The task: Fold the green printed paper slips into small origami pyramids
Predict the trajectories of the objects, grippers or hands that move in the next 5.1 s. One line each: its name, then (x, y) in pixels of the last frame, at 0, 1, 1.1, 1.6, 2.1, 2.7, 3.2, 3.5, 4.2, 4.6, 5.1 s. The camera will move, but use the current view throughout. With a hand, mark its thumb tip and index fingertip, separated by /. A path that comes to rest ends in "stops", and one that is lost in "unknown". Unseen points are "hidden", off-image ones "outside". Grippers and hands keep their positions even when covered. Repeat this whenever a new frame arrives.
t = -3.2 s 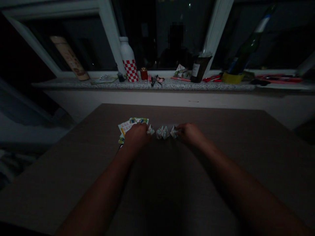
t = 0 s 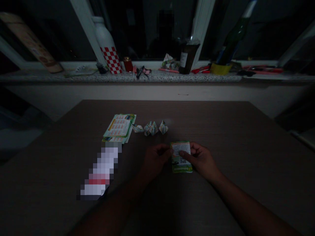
green printed paper slip: (181, 157) (181, 157) (181, 157) (181, 157) (181, 157) (181, 157) (179, 156) (177, 157) (175, 160) stops
left hand: (174, 150)/(173, 152) (173, 150)/(173, 152) (173, 150)/(173, 152) (173, 152)/(173, 151) (173, 151)/(172, 152) (173, 151)/(172, 151) (171, 149)/(165, 142) (169, 149)/(164, 148) (166, 153)/(165, 153) stops
right hand: (180, 153)/(180, 150) (180, 153)/(180, 150) (180, 153)/(180, 150) (180, 153)/(180, 151) (180, 153)/(180, 150) (180, 153)/(180, 149) (182, 153)/(181, 150) (183, 153)/(182, 153) (181, 157)/(179, 160) (182, 161)/(181, 161) (185, 170)/(180, 156)

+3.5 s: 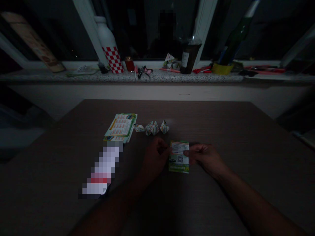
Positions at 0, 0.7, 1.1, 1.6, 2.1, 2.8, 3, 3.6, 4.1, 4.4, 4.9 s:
green printed paper slip: (179, 157) (177, 160) (177, 160) (177, 160) (177, 161) (180, 142) (179, 145) (180, 151) (180, 154) (180, 153) (179, 150)
left hand: (171, 148)/(166, 148) (168, 153)/(166, 153) (167, 153)/(166, 152) (167, 153)/(166, 152) (167, 153)/(166, 152) (167, 147)/(162, 142) (173, 152)/(171, 145) (179, 155)/(178, 155) (180, 156)/(179, 156) (178, 155)/(178, 155) (166, 149)/(166, 149)
right hand: (184, 153)/(184, 153) (183, 157)/(181, 160) (184, 160)/(183, 161) (187, 170)/(181, 156) (189, 178)/(181, 149) (190, 149)/(190, 149) (190, 152)/(188, 151) (184, 158)/(181, 155) (185, 160)/(179, 158) (185, 159)/(181, 157) (192, 155)/(188, 155)

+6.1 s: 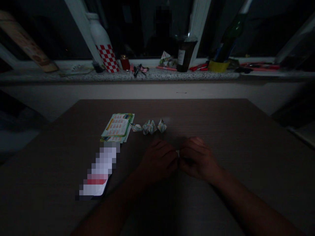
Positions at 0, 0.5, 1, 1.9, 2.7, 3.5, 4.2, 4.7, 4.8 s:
green printed paper slip: (178, 153) (179, 151) (178, 150) (179, 143) (177, 150) (181, 149) (179, 150) (176, 153) (176, 154)
left hand: (177, 158)/(176, 159) (168, 154)/(169, 155) (167, 152)/(167, 153) (174, 160)/(177, 158) (171, 152)/(173, 152) (173, 155)/(175, 157) (170, 154)/(172, 153) stops
right hand: (182, 157)/(182, 159) (193, 152)/(193, 153) (193, 153)/(191, 152) (182, 153)/(178, 149) (184, 155)/(180, 151) (192, 148)/(191, 148) (188, 153)/(187, 151) (183, 159)/(181, 159) (183, 160)/(180, 160)

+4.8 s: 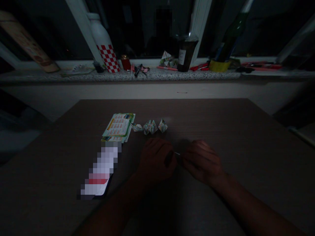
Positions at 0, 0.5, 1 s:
left hand: (173, 154)/(173, 154) (165, 148)/(164, 149) (158, 145)/(159, 144)
right hand: (184, 160)/(181, 160) (187, 161)/(184, 163) (193, 152)/(193, 152)

